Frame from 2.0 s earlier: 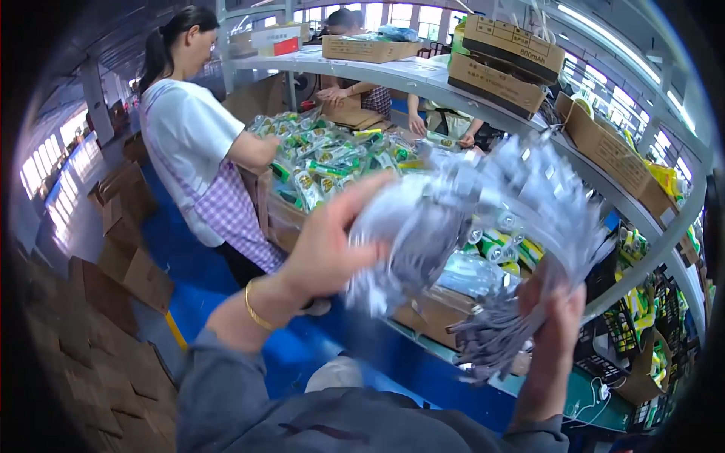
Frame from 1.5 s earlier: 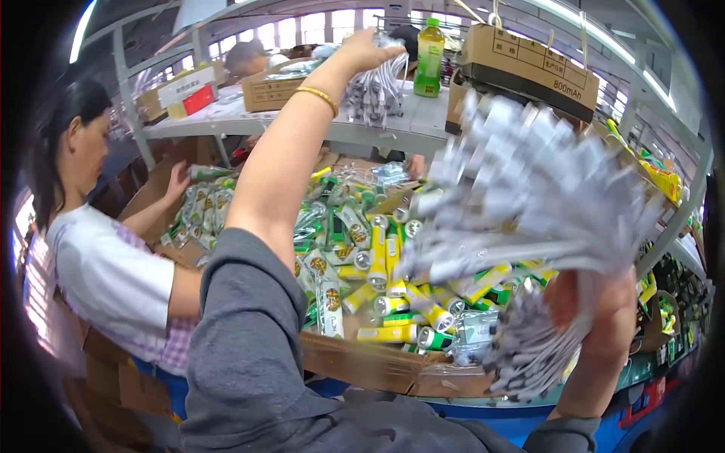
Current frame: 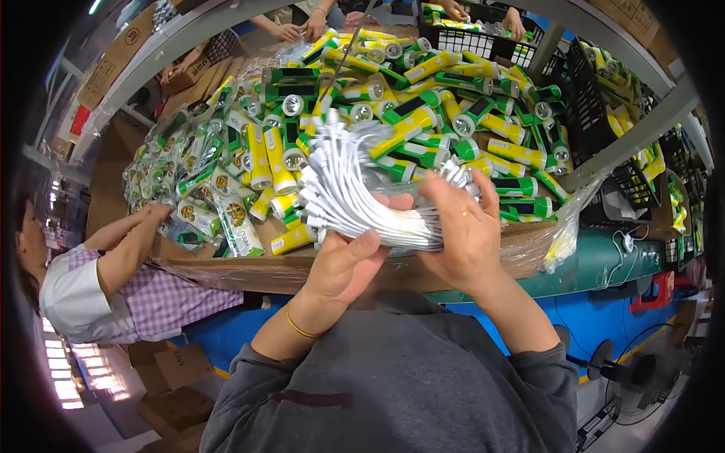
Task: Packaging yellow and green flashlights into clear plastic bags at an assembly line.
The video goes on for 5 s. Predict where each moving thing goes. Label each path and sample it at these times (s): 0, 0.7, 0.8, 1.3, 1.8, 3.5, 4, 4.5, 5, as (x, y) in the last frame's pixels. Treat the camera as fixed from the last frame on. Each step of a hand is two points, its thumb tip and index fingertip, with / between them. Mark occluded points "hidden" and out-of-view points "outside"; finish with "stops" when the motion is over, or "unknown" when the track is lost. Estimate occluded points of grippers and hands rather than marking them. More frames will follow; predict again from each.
bundle of white cables: (379, 215) (374, 210) (374, 214) (372, 203) (343, 271) (443, 239) (606, 190) (509, 185) (505, 202)
left hand: (372, 235)/(382, 192) (362, 229)/(371, 218) (358, 232)/(363, 220) (351, 241)/(350, 234) (255, 265)/(252, 267) (327, 164)/(341, 156) (308, 288)/(320, 290) (290, 338)/(292, 339) (393, 288)/(392, 274)
right hand: (425, 231)/(424, 176) (399, 227)/(397, 197) (398, 229)/(397, 199) (395, 228)/(396, 199) (380, 274)/(359, 253) (458, 263)/(467, 261) (604, 212)/(610, 203) (512, 208)/(518, 197) (482, 203)/(498, 174)

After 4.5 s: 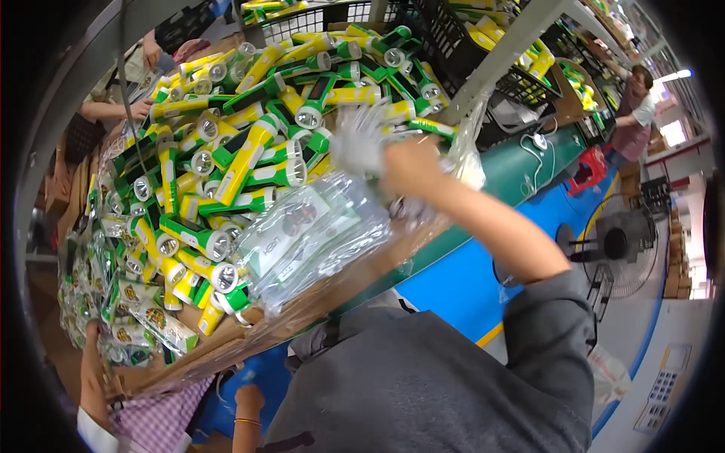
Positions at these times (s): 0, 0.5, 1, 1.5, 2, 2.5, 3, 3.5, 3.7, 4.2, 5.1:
bundle of white cables: (379, 159) (384, 176) (374, 169) stops
yellow and green flashlight: (246, 161) (246, 161) (246, 161) (246, 161) (246, 161) (246, 161) (261, 162) (243, 304) (289, 250) (296, 230) (291, 239)
clear printed plastic bag: (312, 232) (312, 232) (299, 233) (295, 243) (299, 237) (293, 233) (281, 242) (281, 232) (290, 236) (295, 229) (287, 238)
white charging cable: hidden hidden hidden hidden hidden hidden hidden hidden hidden (373, 143) (309, 183)
left hand: (275, 389)/(277, 389) (314, 325)/(305, 312) (279, 260)/(278, 248) (271, 264)/(273, 260) (285, 252)/(283, 245) (260, 272)/(255, 268) (245, 278)/(245, 269) (257, 286)/(234, 254) (258, 290)/(245, 246) (271, 280)/(265, 248) (270, 284)/(257, 241)
right hand: (393, 179)/(396, 164) (361, 189)/(367, 148) (319, 236)/(303, 221) (323, 225)/(322, 223) (304, 237)/(307, 227) (358, 231)/(353, 226) (263, 170)/(246, 157) (262, 304)/(228, 293) (293, 255)/(277, 244) (375, 135)/(375, 134) (333, 219)/(325, 211)

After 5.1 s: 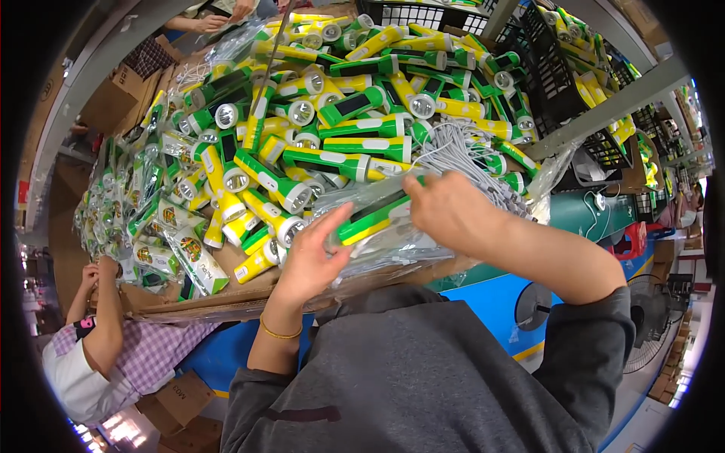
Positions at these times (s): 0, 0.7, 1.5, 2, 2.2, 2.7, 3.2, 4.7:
yellow and green flashlight: (379, 215) (387, 201) (247, 188) (183, 185) hidden hidden hidden hidden
yellow and green flashlight: (326, 163) (326, 163) (326, 163) (326, 163) (326, 163) (326, 163) (326, 163) (334, 251)
clear printed plastic bag: (379, 213) (384, 204) (381, 219) (185, 179) hidden hidden hidden hidden
clear printed plastic bag: hidden hidden hidden (376, 224) (385, 219) (391, 216) (387, 209) (379, 203)
white charging cable: (417, 168) (407, 205) hidden hidden hidden hidden hidden hidden
left hand: (343, 252)/(345, 206) (370, 225)/(382, 214) (412, 229)/(413, 213) (125, 212)/(124, 208) (220, 213)/(208, 196) (371, 241)/(373, 234) (396, 248)/(384, 247) (360, 261)/(357, 224)
right hand: (429, 209)/(423, 200) (403, 209)/(403, 203) (427, 223)/(426, 218) (422, 213)/(422, 206) (396, 248)/(393, 232) (444, 222)/(445, 216) (417, 235)/(412, 220) (376, 264)/(349, 205)

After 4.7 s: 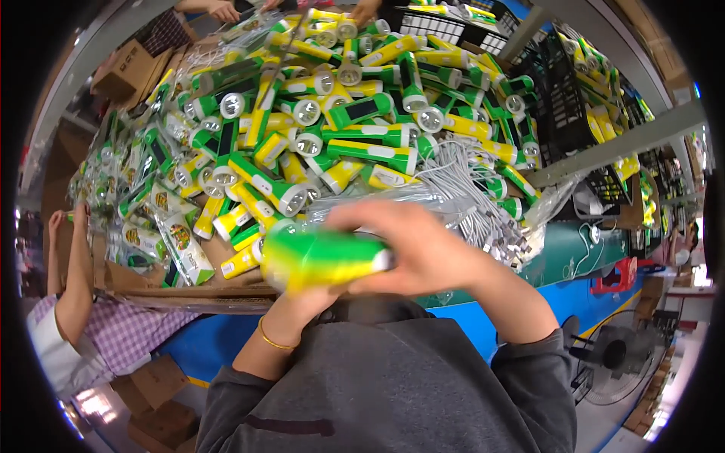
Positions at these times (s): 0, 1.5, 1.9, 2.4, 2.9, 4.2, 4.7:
yellow and green flashlight: (328, 258) (390, 232) (385, 234) (385, 223) (378, 222) hidden hidden
white charging cable: hidden (398, 269) (392, 221) (405, 220) (405, 216) hidden hidden
left hand: (352, 271)/(354, 234) (336, 263)/(352, 226) (336, 260)/(353, 225) (331, 257)/(347, 219) (370, 236)/(379, 214) (373, 257)/(378, 252) (363, 260)/(362, 253)
right hand: (368, 278)/(350, 214) (419, 273)/(438, 250) (412, 220)/(417, 214) (432, 273)/(425, 243) (414, 220)/(413, 215) (398, 256)/(397, 250) (412, 255)/(407, 244)

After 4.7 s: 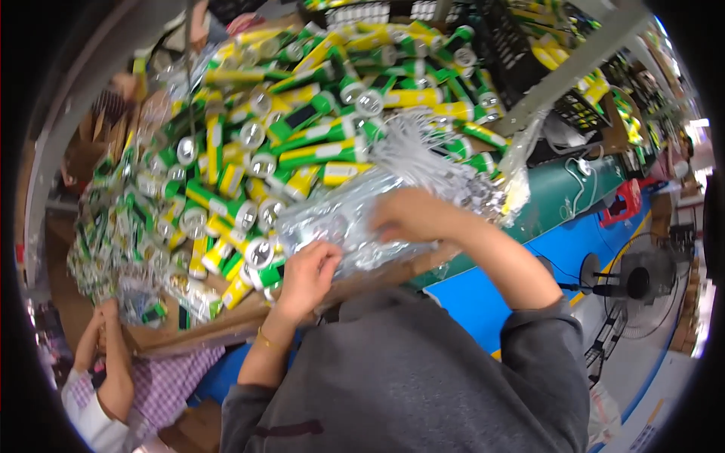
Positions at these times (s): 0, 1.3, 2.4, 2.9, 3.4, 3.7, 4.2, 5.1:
yellow and green flashlight: hidden (450, 113) (450, 113) (450, 113) (450, 113) (450, 113) (453, 110) (352, 223)
clear printed plastic bag: (340, 221) (347, 221) (347, 224) (349, 224) (360, 218) stops
left hand: (338, 260)/(337, 254) (346, 242)/(339, 232) (349, 265)/(346, 253) (351, 246)/(348, 239) (362, 240)/(363, 232) (358, 242)/(354, 239) (317, 243)/(313, 237) (320, 259)/(319, 218)
right hand: (384, 241)/(377, 232) (381, 216)/(379, 206) (401, 250)/(384, 232) (376, 238)/(371, 231) (419, 212)/(416, 202) (403, 217)/(397, 212) (453, 112)/(451, 106) (370, 239)/(347, 219)

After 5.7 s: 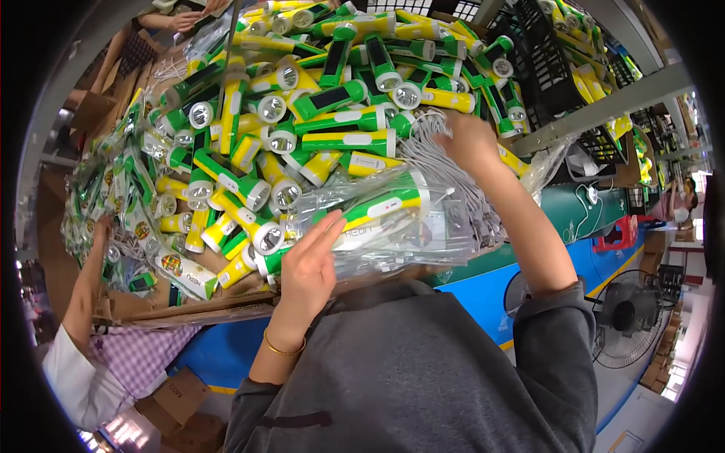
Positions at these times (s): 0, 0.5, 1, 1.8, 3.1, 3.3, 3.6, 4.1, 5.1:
yellow and green flashlight: (379, 205) (361, 206) (354, 207) (408, 218) hidden hidden hidden hidden hidden
yellow and green flashlight: (512, 161) (512, 161) (512, 161) (512, 161) (512, 161) (512, 161) (512, 161) (505, 151) (418, 207)
clear printed plastic bag: (383, 206) (364, 206) (354, 205) (404, 220) hidden hidden hidden hidden hidden
white charging cable: (442, 136) (359, 82) (376, 190) (382, 217) hidden hidden hidden hidden hidden
left hand: (320, 252)/(339, 220) (329, 247)/(323, 205) (324, 251)/(322, 205) (343, 218)/(340, 210) (385, 247)/(385, 234) (385, 251)/(377, 245) (390, 243)/(395, 234) (320, 234)/(324, 220) (340, 267)/(363, 218)
right hand: (431, 141)/(437, 139) (387, 132)/(382, 110) (405, 212)/(397, 201) (459, 201)/(450, 199) (424, 227)/(415, 212) (418, 224)/(409, 212) (416, 244)/(406, 232) (498, 150)/(494, 143) (393, 232)/(384, 212)

